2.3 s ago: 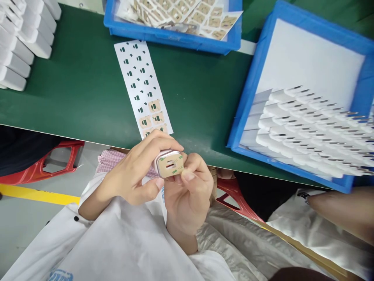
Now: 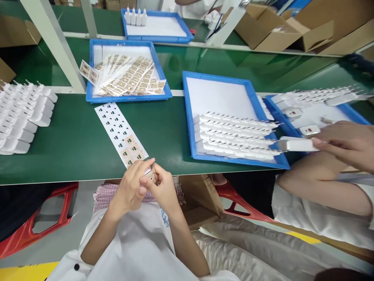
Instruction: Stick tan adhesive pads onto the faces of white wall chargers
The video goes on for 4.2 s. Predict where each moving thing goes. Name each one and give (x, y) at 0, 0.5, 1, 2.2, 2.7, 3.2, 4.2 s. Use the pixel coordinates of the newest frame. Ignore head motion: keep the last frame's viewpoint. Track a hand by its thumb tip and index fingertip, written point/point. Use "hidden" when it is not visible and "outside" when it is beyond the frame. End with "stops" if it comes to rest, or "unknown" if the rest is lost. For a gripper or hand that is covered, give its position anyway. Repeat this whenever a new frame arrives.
white wall charger: (149, 174) (145, 178) (148, 179) (281, 129) hidden hidden hidden
left hand: (144, 192)/(156, 161) (141, 176)/(152, 169) (157, 182)/(151, 167) (116, 156)/(118, 154) (125, 146)/(125, 129) (124, 144)/(127, 135) (28, 143)/(12, 134)
right hand: (139, 175)/(158, 182) (162, 176)/(156, 182) (148, 183)/(150, 165) (272, 124)/(274, 127) (212, 121)/(205, 119) (133, 135)/(128, 137) (141, 156)/(146, 161)

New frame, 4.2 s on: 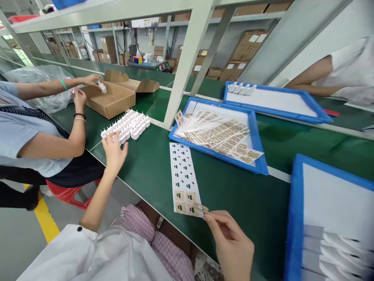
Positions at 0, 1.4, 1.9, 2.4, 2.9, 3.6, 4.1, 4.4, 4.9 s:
white wall charger: hidden (202, 243) (203, 246) (205, 241) (203, 262) (200, 243) stops
tan adhesive pad: (201, 208) (271, 272) (232, 261) (227, 265) (274, 274) (206, 254) (204, 251) stops
left hand: (127, 142)/(124, 133) (197, 241)/(196, 229) (204, 262)/(219, 239) (203, 262)/(221, 230) outside/(207, 242) (207, 275)/(214, 240) outside/(212, 242) (211, 277)/(213, 242) (207, 267)/(213, 242)
right hand: (206, 214)/(207, 222) (265, 271)/outside (243, 269)/outside (235, 271)/outside (268, 277)/outside (216, 262)/outside (213, 257)/(214, 280) stops

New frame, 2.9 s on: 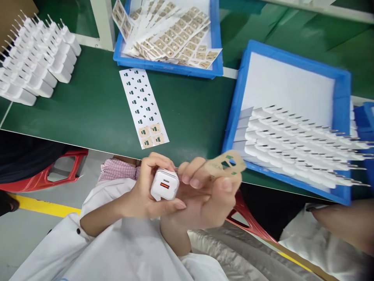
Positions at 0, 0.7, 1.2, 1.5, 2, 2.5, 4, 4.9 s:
white wall charger: (165, 185) (159, 172) (160, 171) (160, 171) (161, 169) (162, 169) (161, 161) (337, 184)
tan adhesive pad: (225, 164) (166, 177) (165, 175) (165, 174) (165, 172) (163, 170) (162, 163) hidden
left hand: (182, 206)/(167, 166) (168, 196)/(172, 162) (172, 200)/(171, 164) (172, 195)/(171, 164) (167, 190)/(172, 163) (166, 179)/(170, 162) (161, 184)/(165, 154) (183, 164)/(198, 152)
right hand: (220, 169)/(207, 190) (175, 180)/(176, 194) (172, 177)/(175, 193) (172, 176)/(175, 191) (171, 175)/(175, 190) (166, 176)/(170, 187) (157, 155)/(170, 170) (356, 191)/(337, 179)

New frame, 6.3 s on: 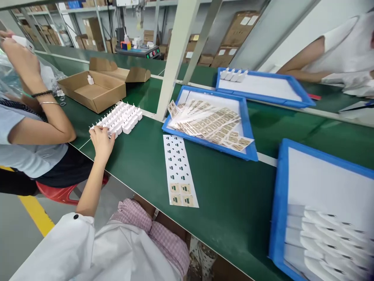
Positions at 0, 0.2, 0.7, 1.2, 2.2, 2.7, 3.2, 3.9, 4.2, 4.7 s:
white wall charger: (108, 135) (112, 136) (126, 143) (151, 163) (172, 166) (172, 165) (173, 166) (172, 168) (171, 167) (190, 190)
tan adhesive pad: hidden hidden hidden hidden hidden hidden hidden hidden (179, 200) (230, 221)
left hand: (114, 134)/(109, 130) (113, 136)/(114, 133) (132, 142)/(128, 141) (149, 167)/(152, 159) (171, 162)/(173, 162) (175, 163)/(175, 160) (176, 164)/(175, 161) (175, 166)/(172, 162) (175, 167)/(170, 162) (193, 199)/(183, 182)

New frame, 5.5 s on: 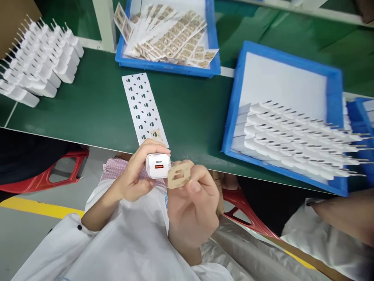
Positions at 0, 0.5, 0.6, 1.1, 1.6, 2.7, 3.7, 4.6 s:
white wall charger: (158, 165) (159, 175) (158, 176) (159, 178) (161, 179) (160, 167) (163, 160) (351, 177)
tan adhesive pad: (179, 174) (165, 179) (165, 179) (166, 181) (166, 180) (161, 169) hidden hidden
left hand: (160, 178)/(171, 153) (161, 190)/(178, 166) (160, 192)/(178, 166) (162, 194)/(179, 169) (168, 206)/(177, 170) (160, 180)/(171, 159) (162, 170)/(171, 156) (183, 141)/(186, 136)
right hand: (189, 175)/(186, 192) (173, 182)/(175, 197) (173, 182)/(175, 198) (173, 184)/(175, 200) (175, 185)/(177, 198) (171, 171)/(178, 180) (160, 148)/(178, 166) (361, 175)/(347, 168)

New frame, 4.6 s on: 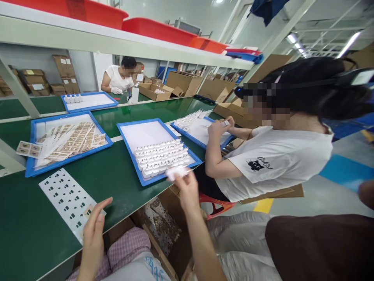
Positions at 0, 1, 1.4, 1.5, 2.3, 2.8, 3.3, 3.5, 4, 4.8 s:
white pad backing sheet: (71, 203) (74, 205) (76, 204) (76, 205) (66, 208) (58, 218) (56, 219) (55, 217) (61, 215) (50, 226)
white wall charger: (177, 172) (187, 157) hidden hidden hidden hidden hidden hidden hidden hidden
tan adhesive pad: hidden (87, 234) (87, 234) (87, 234) (87, 234) (87, 232) (83, 236) (89, 228) (91, 220) (88, 215)
left hand: (103, 210)/(110, 200) (54, 214)/(62, 210) (77, 217)/(75, 197) (80, 223)/(79, 200) (81, 223)/(84, 212) (77, 225)/(82, 230) (75, 224)/(79, 238) (74, 224)/(81, 232) (61, 233)/(67, 219) outside
right hand: (173, 172)/(177, 167) (189, 151)/(192, 160) (155, 170)/(150, 171) (129, 186)/(125, 186) (88, 226)/(81, 226) (86, 228)/(83, 231) (84, 232)/(79, 239) (84, 239)/(80, 247) (85, 223)/(95, 226) (82, 218)/(88, 223)

